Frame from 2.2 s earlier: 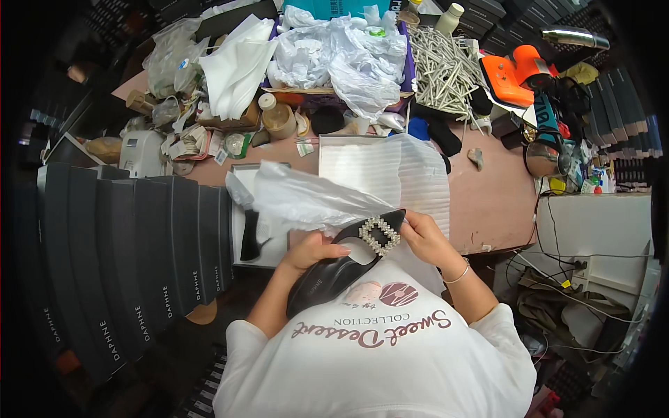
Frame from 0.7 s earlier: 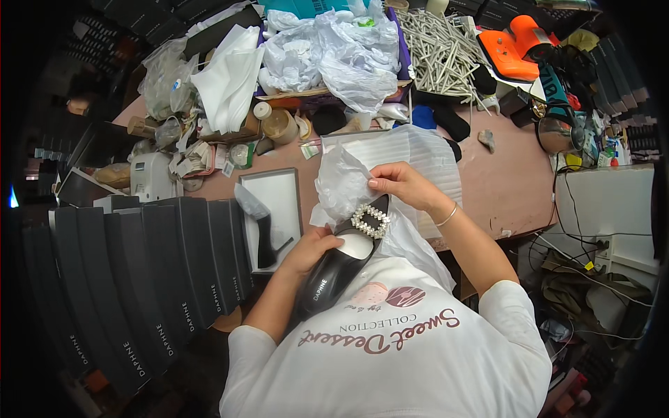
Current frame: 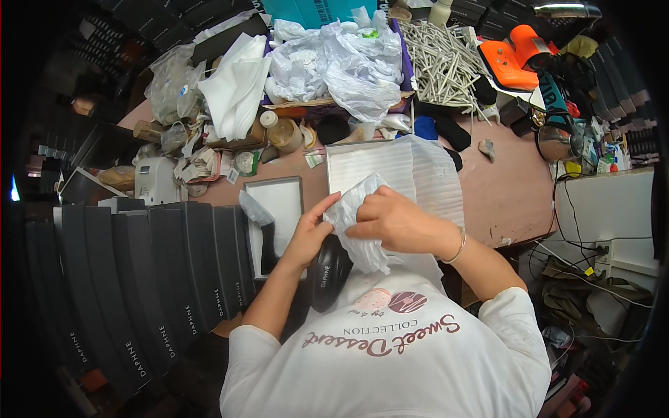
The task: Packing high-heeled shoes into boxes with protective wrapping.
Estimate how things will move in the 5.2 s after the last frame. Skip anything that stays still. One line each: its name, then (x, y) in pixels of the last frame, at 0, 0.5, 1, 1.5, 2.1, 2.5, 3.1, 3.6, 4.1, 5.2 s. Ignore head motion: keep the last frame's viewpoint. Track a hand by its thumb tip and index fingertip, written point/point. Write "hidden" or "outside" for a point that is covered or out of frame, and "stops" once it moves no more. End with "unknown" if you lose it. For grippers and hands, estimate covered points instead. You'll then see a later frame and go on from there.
black high-heeled shoe: (334, 254) (339, 247) (336, 219) (353, 233) (349, 238) (350, 239) (356, 231) (478, 212) stops
white tissue paper: (355, 214) (352, 198) (325, 187) (342, 197) (329, 195) (333, 196) (347, 184) (475, 186) stops
ribbed white foam sheet: (402, 176) (402, 176) (391, 194) (402, 191) (402, 191) (402, 191) (402, 191) (413, 196) (358, 202) (386, 202)
left hand: (336, 225)/(341, 196) (340, 218)/(337, 194) (323, 201)/(311, 180) (345, 208)/(339, 189) (336, 210)/(328, 190) (338, 213)/(329, 191) (348, 201)/(335, 174) (381, 208)/(371, 212) (277, 226)/(272, 218) (352, 213)/(337, 191)
right hand: (373, 234)/(354, 228) (361, 256)/(356, 232) (345, 165)/(352, 163) (344, 243)/(339, 236) (343, 211)/(335, 178) (342, 211)/(344, 176) (373, 236)/(376, 199) (485, 196)/(490, 182) (325, 250)/(314, 228) (419, 215)/(428, 191)

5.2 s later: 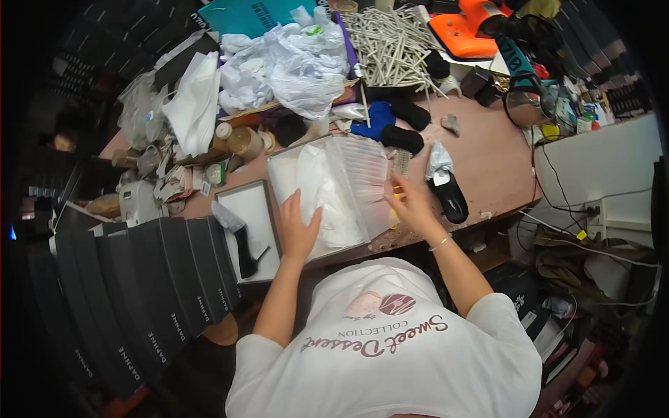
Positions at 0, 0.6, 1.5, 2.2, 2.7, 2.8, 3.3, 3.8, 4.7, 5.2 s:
black high-heeled shoe: (445, 186) (445, 186) (445, 186) (445, 186) (445, 186) (445, 186) (445, 186) (445, 183) (376, 340) (377, 341)
ribbed white foam sheet: (345, 193) (333, 199) stops
white fabric shoe bag: (322, 193) (297, 197) (326, 355) (360, 323) (349, 308) (351, 311) (368, 326) (357, 319) (351, 340) (343, 344)
white fabric shoe bag: hidden hidden hidden (414, 243) (391, 232) (384, 229) (318, 197) (323, 213) stops
left hand: (313, 209)/(295, 191) (282, 220)/(279, 207) (303, 362)/(302, 357) (356, 335)/(357, 332) (353, 322)/(350, 318) (352, 323)/(350, 320) (347, 330)/(346, 323) (331, 323)/(333, 318) (334, 344)/(333, 337) (366, 388)/(370, 390)
right hand: (379, 201)/(386, 175) (313, 185)/(313, 158) (353, 359)/(351, 358) (417, 263)/(418, 252) (419, 266)/(415, 256) (407, 265)/(402, 255) (365, 232)/(352, 203) (447, 204)/(454, 187) (406, 323)/(388, 332) (377, 359)/(363, 352)

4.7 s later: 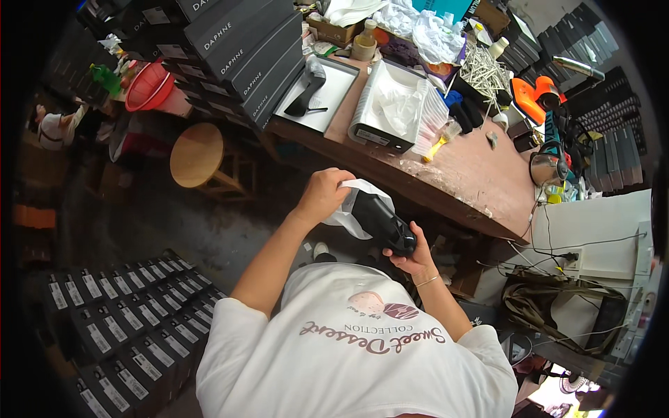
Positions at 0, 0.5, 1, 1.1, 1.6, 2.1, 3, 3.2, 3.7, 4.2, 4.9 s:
black high-heeled shoe: (378, 219) (393, 203) (410, 183) (422, 176) (415, 143) (402, 130) (357, 121) (359, 117) (377, 123) hidden hidden
white fabric shoe bag: (353, 206) (359, 179) (398, 156) (407, 147) (364, 126) (358, 112) (335, 97) (338, 98) (341, 86) (405, 108) (386, 84)
left hand: (347, 186)/(352, 177) (378, 217)/(395, 205) (357, 170)/(362, 149) (355, 150)/(350, 138) (309, 99)/(307, 112) (327, 100)/(313, 91) (307, 112)/(311, 103) (323, 99)/(329, 88) (359, 96)/(365, 88) (389, 163)/(410, 154) (392, 128)/(373, 105)
right hand: (413, 221)/(389, 224) (390, 212)/(375, 204) (420, 185)/(405, 186) (430, 179)/(417, 175) (438, 158)/(424, 161) (427, 142)/(410, 150) (362, 153)/(363, 145) (396, 133)/(376, 136) (418, 138)/(393, 137) (389, 148)/(401, 131) (441, 126)/(435, 120)

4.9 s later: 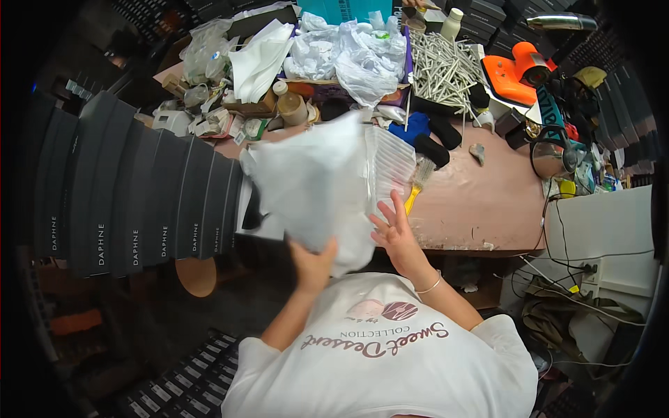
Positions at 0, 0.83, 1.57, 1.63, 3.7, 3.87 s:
black high-heeled shoe: (252, 204) (252, 204) (256, 201) (262, 199) (362, 198) hidden
white fabric shoe bag: (314, 188) (332, 176) hidden hidden hidden (335, 186)
white fabric shoe bag: hidden (271, 197) (275, 264) (273, 271) (323, 163) (351, 168)
left hand: (335, 246)/(309, 220) (254, 173)/(257, 174) (258, 279)/(255, 268) (259, 280)/(256, 269) (313, 198)/(323, 178) (351, 228)/(369, 212)
right hand: (390, 225)/(386, 204) (326, 202)/(338, 167) (255, 213)/(240, 190) (266, 218)/(251, 197) (387, 194)/(363, 187) (369, 204)/(358, 188)

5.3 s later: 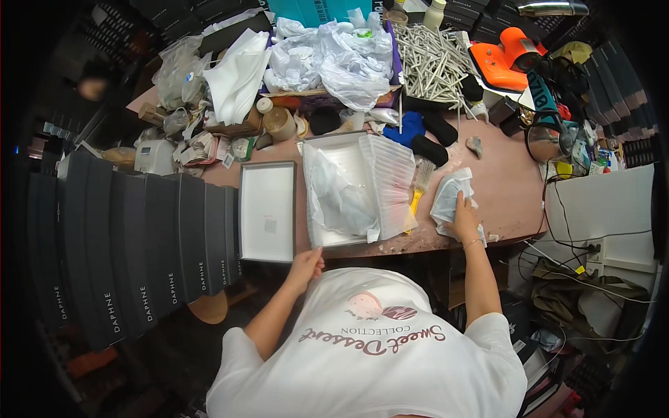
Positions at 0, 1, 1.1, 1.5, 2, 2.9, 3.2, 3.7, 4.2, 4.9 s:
ribbed white foam sheet: (366, 188) (355, 185) (359, 186) (345, 168) (381, 175) hidden hidden hidden hidden hidden
white fabric shoe bag: (455, 204) (455, 200) (455, 202) (389, 210) (346, 182) hidden hidden hidden hidden hidden
dark gray shoebox base: (341, 191) (341, 191) (341, 191) (341, 191) (341, 191) (341, 192) (340, 192) (469, 198) (491, 206) (517, 216)
dark gray shoebox lid: (268, 211) (268, 211) (268, 211) (268, 211) (268, 211) (337, 188) (339, 187) (479, 192) (501, 202) (529, 215)
dark gray shoebox base: hidden hidden hidden hidden hidden (100, 260) (100, 260) (100, 260) (100, 260) (202, 286)
dark gray shoebox lid: hidden hidden hidden hidden hidden (78, 243) (78, 243) (78, 243) (78, 243) (219, 248)
left hand: (325, 247)/(326, 262) (339, 216)/(331, 191) (355, 208)/(345, 179) (326, 173)/(325, 154) (370, 204)/(355, 191) (299, 233)/(313, 229) (317, 210)/(308, 202) (427, 244)/(422, 216) (357, 265)/(350, 244) (209, 314)/(231, 272)
right hand: (452, 218)/(465, 190) (436, 219)/(449, 192) (454, 234)/(468, 209) (412, 219)/(400, 202) (406, 218)/(397, 227) (380, 194)/(377, 179) (365, 188)/(371, 183) (505, 220)/(500, 210) (252, 259)/(188, 265) (306, 308)/(266, 315)

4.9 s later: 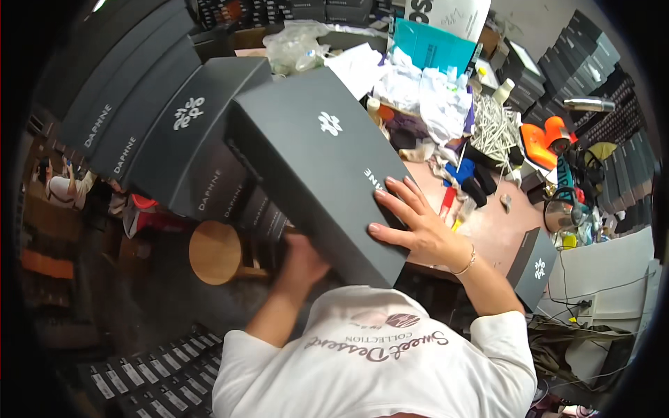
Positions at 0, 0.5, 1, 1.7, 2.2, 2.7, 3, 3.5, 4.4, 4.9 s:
dark gray shoebox base: (311, 188) (390, 214) (402, 217) (407, 206) stops
dark gray shoebox lid: (340, 167) (390, 191) (405, 212) (344, 187) stops
pink jeweled high-heeled shoe: hidden hidden hidden (422, 181) (432, 195) (359, 163) (363, 156) (363, 156) (363, 156) (356, 164)
pink jeweled high-heeled shoe: hidden hidden hidden hidden hidden (407, 185) (407, 185) (407, 185) (490, 213) (419, 196)
white fabric shoe bag: hidden hidden hidden (399, 191) (399, 191) (393, 202) (378, 191) (371, 173) (399, 170) (405, 190)
left hand: (286, 226)/(325, 200) (351, 204)/(383, 205) (381, 215)/(376, 218) (361, 211)/(364, 194) (395, 206)/(397, 200) (346, 196)/(339, 172) (349, 209)/(355, 195) (324, 171)/(329, 166) (395, 205)/(408, 191) (352, 181)/(343, 164)
right hand: (390, 250)/(374, 231) (402, 221)/(398, 186) (418, 222)/(429, 220) (413, 206)/(426, 184) (435, 200)/(441, 185) (395, 214)/(400, 210) (402, 198)/(398, 195) (425, 187)/(428, 184) (477, 230)/(468, 229) (412, 214)/(408, 213)

